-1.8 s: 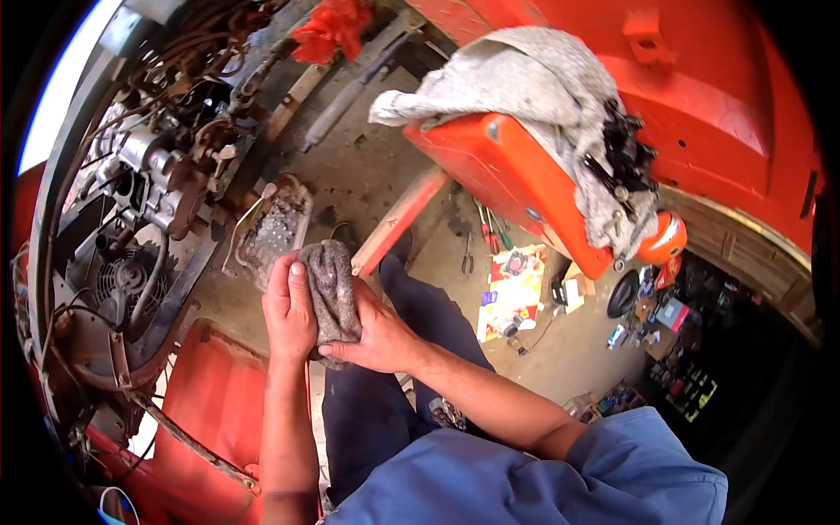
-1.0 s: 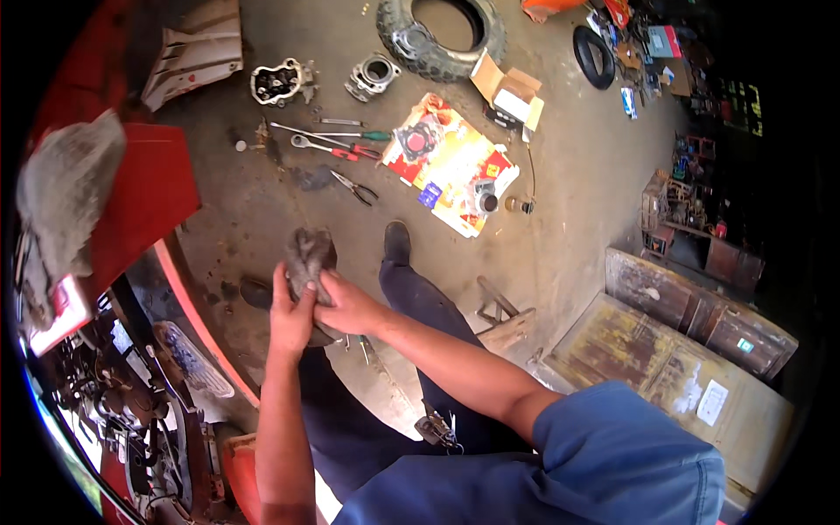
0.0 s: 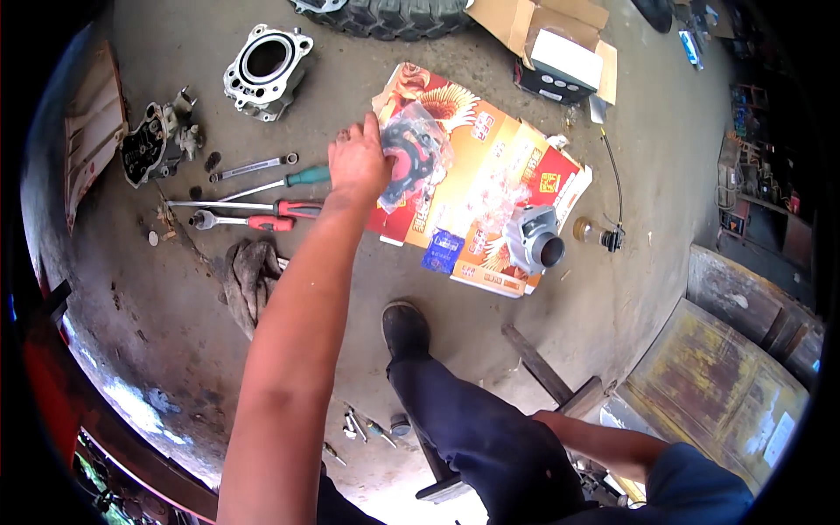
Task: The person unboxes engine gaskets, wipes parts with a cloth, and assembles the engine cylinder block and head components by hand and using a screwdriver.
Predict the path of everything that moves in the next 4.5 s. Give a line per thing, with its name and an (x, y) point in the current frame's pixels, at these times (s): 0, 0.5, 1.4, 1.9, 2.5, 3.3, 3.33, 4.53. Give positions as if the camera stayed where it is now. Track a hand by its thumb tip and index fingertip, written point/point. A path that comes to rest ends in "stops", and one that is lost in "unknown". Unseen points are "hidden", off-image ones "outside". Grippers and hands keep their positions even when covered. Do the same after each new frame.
clear plastic gasket bag: (415, 152) (397, 147) outside (344, 514) (298, 450) (333, 465) (318, 466) (326, 501)
dark metal head gasket: (407, 157) (392, 159) (443, 516) (349, 506) (318, 437) (396, 416) (394, 419) (365, 473)
white cylinder base gasket: hidden hidden hidden hidden (482, 472) (477, 425) (472, 425) (382, 486)
small wooden stool: (545, 400) (561, 394) (425, 439) stops
left hand: (387, 156)/(368, 116) (382, 164)/(371, 148) outside/(359, 510) outside (314, 489)/(325, 457) (309, 488)/(288, 438) (294, 482)/(280, 437) (274, 496)/(280, 483)
right hand: (528, 444)/(525, 438) (525, 423)/(520, 419) (590, 524)/outside outside/(387, 522) (476, 489)/(440, 478) (493, 417)/(461, 387) (489, 421)/(457, 391) (409, 494)/(388, 476)

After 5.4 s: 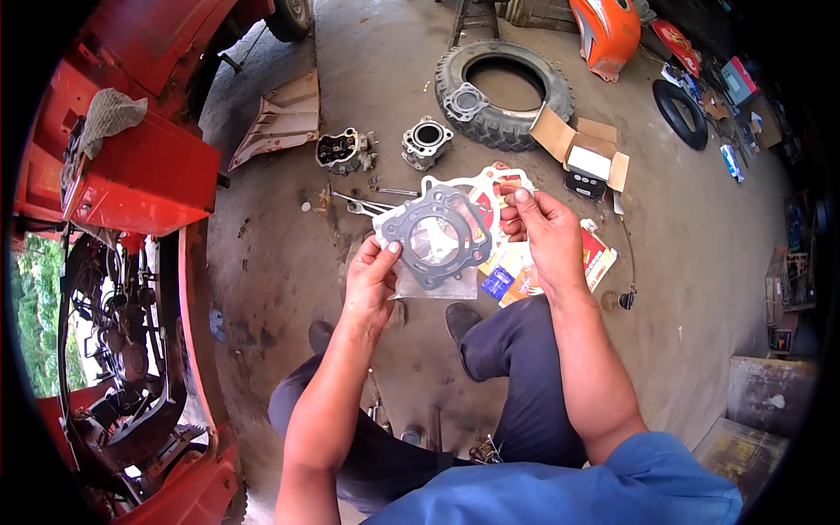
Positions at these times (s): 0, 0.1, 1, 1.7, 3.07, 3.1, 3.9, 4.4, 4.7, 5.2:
clear plastic gasket bag: (430, 256) (430, 252) (488, 208) hidden hidden hidden hidden hidden hidden hidden
dark metal head gasket: (434, 238) (429, 241) (488, 205) hidden hidden hidden hidden hidden hidden hidden
white cylinder base gasket: (486, 197) (510, 192) (498, 163) (161, 299) (96, 371) (96, 371) (101, 368) stops
left hand: (397, 245)/(395, 238) (398, 248)/(398, 236) (440, 246)/(446, 246) (175, 331)/(182, 327) (101, 390)/(105, 391) (101, 389)/(105, 390) (101, 385)/(105, 385) (103, 387)/(107, 385) (111, 398)/(111, 379) (108, 388)/(109, 374)
right hand: (524, 191)/(509, 201) (561, 184)/(541, 190) (551, 178)/(541, 173) (183, 285)/(185, 285) (94, 360)/(100, 364) (94, 360)/(100, 363) (96, 344)/(102, 346) (95, 367)/(101, 341) (97, 371)/(100, 349) (97, 369)/(106, 352)

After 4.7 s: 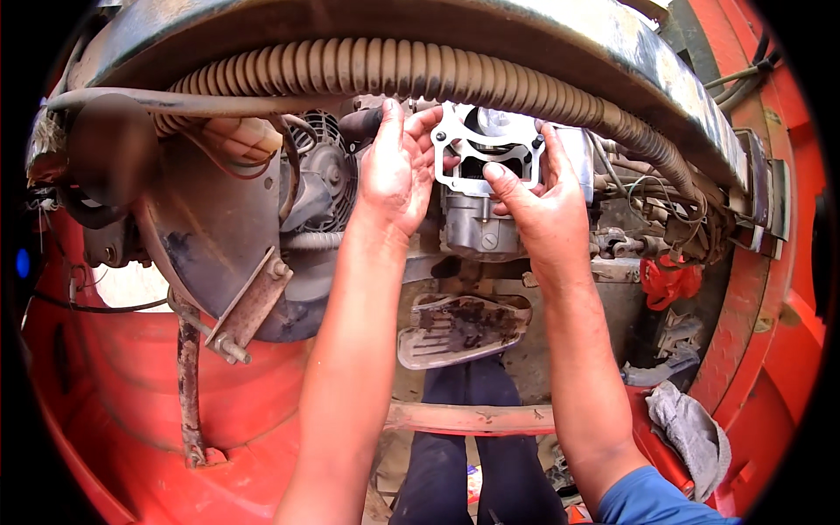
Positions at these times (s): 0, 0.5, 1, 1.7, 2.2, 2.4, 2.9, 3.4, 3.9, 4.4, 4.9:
silver piston: (496, 119) (496, 119) (496, 119) (500, 110) (491, 109) (487, 113) (491, 117) (491, 117) (491, 117) (484, 119) (469, 114)
left hand: (388, 103)/(445, 112) (416, 92)/(457, 104) (443, 91)/(463, 90) (446, 78)/(472, 96) (442, 82)/(466, 87) (466, 92)/(471, 92) (459, 99)/(465, 94) (461, 102)/(458, 99) (440, 109)/(445, 111) (449, 108)/(447, 105) (419, 101)/(440, 104)
right hand: (490, 164)/(537, 121) (497, 158)/(523, 133) (545, 105)/(515, 112) (536, 89)/(530, 124) (557, 86)/(535, 107) (551, 97)/(534, 110) (547, 114)/(535, 119) (546, 105)/(547, 87) (552, 94)/(568, 80) (538, 122)/(521, 98) (510, 109)/(502, 99)

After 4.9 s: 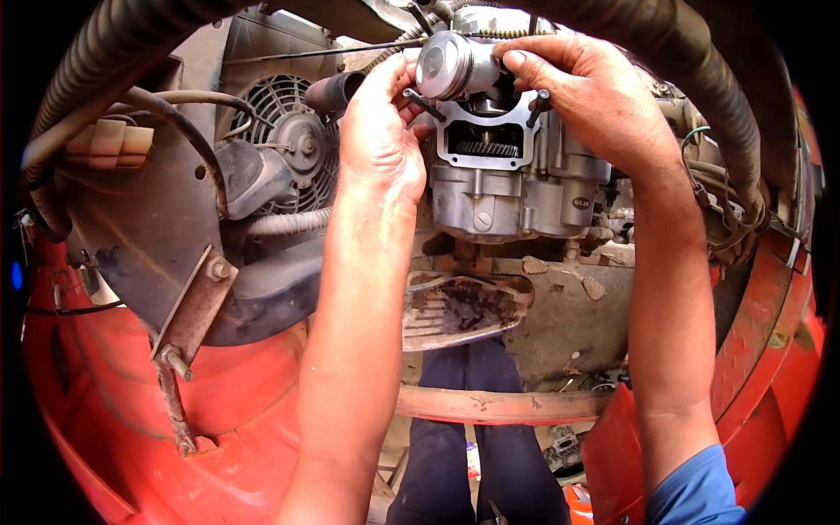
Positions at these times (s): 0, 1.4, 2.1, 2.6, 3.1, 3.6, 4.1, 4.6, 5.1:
silver piston: (453, 66) (522, 72) stops
left hand: (395, 55)/(423, 59) (449, 152)/(432, 116) (440, 129)/(440, 115) (448, 164)/(456, 145) (474, 163)/(492, 139) (440, 210)/(451, 193) (434, 196)/(446, 184) (431, 153)/(436, 151) (418, 131)/(425, 130)
right hand: (508, 60)/(499, 50) (580, 182)/(579, 159) (468, 180)/(469, 158) (489, 222)/(499, 178) (510, 227)/(524, 190) (514, 248)/(520, 221) (516, 232)/(525, 206) (511, 193)/(516, 157) (508, 188)/(513, 152)

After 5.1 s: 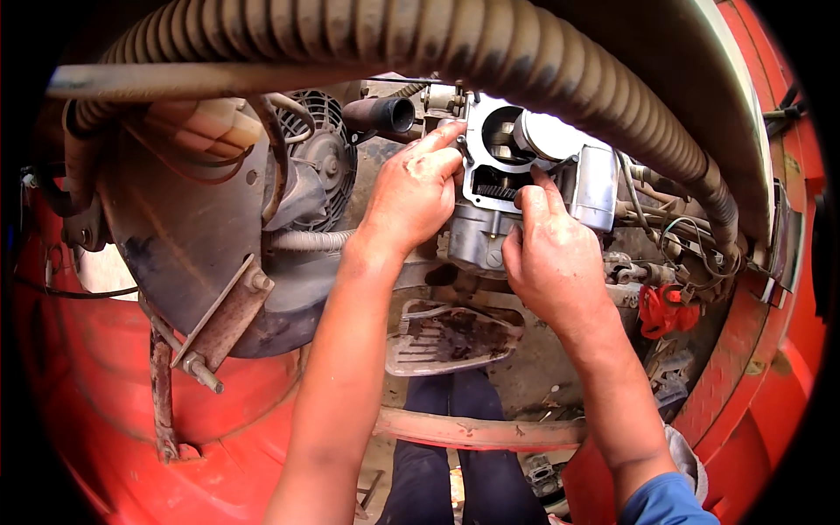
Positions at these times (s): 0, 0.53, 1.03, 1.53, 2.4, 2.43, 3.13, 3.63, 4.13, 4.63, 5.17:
white cylinder base gasket: (505, 155) (546, 182) (546, 182) (546, 182) (546, 182) (546, 182) (546, 182) hidden hidden hidden hidden
silver piston: (549, 134) (526, 132) (506, 130) (486, 130) (458, 111) (458, 111) (468, 103) hidden hidden hidden hidden
small wooden stool: hidden hidden hidden hidden hidden hidden hidden (378, 494) (334, 482) (348, 493) (353, 486)
left hand: (446, 168)/(452, 168) (525, 187)/(510, 160) (513, 157)/(537, 93) (482, 148)/(487, 97) (459, 144)/(450, 84) (460, 147)/(450, 84) (479, 431)/(482, 428) (471, 437)/(481, 413) (480, 402)/(474, 392) (496, 376)/(496, 339) (484, 405)/(492, 389)
right hand: (523, 230)/(531, 198) (496, 341)/(505, 314) (517, 353)/(522, 332) (519, 353)/(523, 335) (526, 353)/(530, 337) (526, 353)/(530, 337) (485, 472)/(489, 461) (437, 519)/(438, 514) (352, 491)/(351, 488) (345, 482)/(347, 480) (368, 478)/(373, 473)

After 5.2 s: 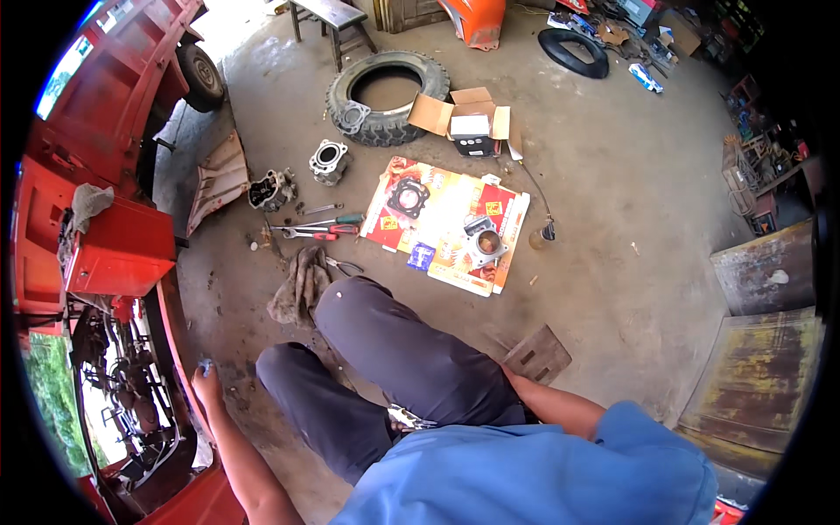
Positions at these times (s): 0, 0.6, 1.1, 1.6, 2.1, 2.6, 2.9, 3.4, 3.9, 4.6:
clear plastic gasket bag: (407, 199) (407, 199) (407, 199) (407, 199) (404, 210) (411, 152) (357, 155) (279, 223) (286, 233) (305, 306)
dark metal head gasket: (407, 197) (407, 197) (407, 197) (407, 197) (406, 206) (409, 151) (353, 156) (293, 199) (292, 228) (306, 302)
small wooden stool: (532, 358) (536, 368) (406, 404) stops
left hand: (209, 364)/(202, 365) (245, 223)/(228, 202) (317, 184)/(308, 175) (350, 195)/(342, 180) (340, 213)/(329, 197) (345, 183)/(325, 178) (339, 157)/(345, 157) (265, 227)/(286, 213) (274, 241)/(286, 220) (303, 311)/(304, 306)
right hand: (467, 367)/(456, 363) (507, 319)/(505, 314) (514, 329)/(518, 317) (461, 230)/(471, 205) (414, 210)/(424, 191) (438, 150)/(436, 150) (400, 132)/(394, 128) (328, 174)/(320, 163) (327, 182)/(325, 185) (400, 228)/(391, 213)

